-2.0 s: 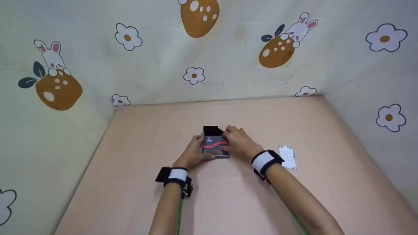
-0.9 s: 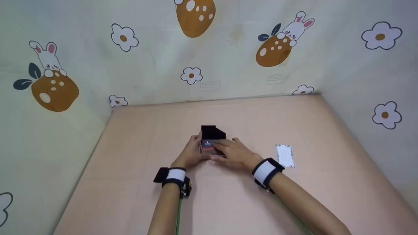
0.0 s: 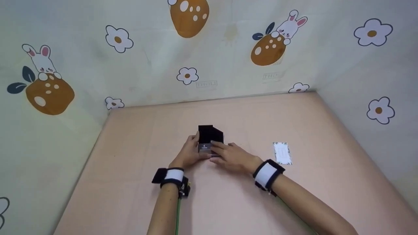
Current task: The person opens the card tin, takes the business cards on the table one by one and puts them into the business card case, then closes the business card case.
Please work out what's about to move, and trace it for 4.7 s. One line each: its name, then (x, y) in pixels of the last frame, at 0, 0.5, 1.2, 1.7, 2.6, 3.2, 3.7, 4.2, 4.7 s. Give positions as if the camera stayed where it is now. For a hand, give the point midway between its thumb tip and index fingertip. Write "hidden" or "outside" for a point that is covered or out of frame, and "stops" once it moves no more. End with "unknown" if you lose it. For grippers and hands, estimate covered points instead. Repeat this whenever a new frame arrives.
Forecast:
white business card with floral border: (282, 153) (282, 153) (282, 153) (281, 152) (279, 155) (280, 155) (278, 155) (276, 155) (273, 153)
right hand: (208, 155) (240, 147) (266, 161) (276, 166) (284, 171) (283, 163) (283, 163) (282, 162) (279, 159)

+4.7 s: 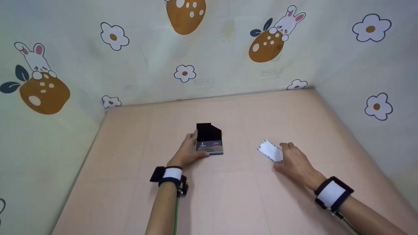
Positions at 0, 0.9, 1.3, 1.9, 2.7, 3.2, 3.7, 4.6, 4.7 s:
white business card with floral border: (271, 151) (249, 143) (242, 141) (230, 138) (213, 135) (210, 137) (208, 137) (207, 140) (207, 141)
right hand: (278, 156) (257, 147) (250, 144) (237, 139) (220, 135) (216, 136) (215, 140) (211, 146) (211, 148)

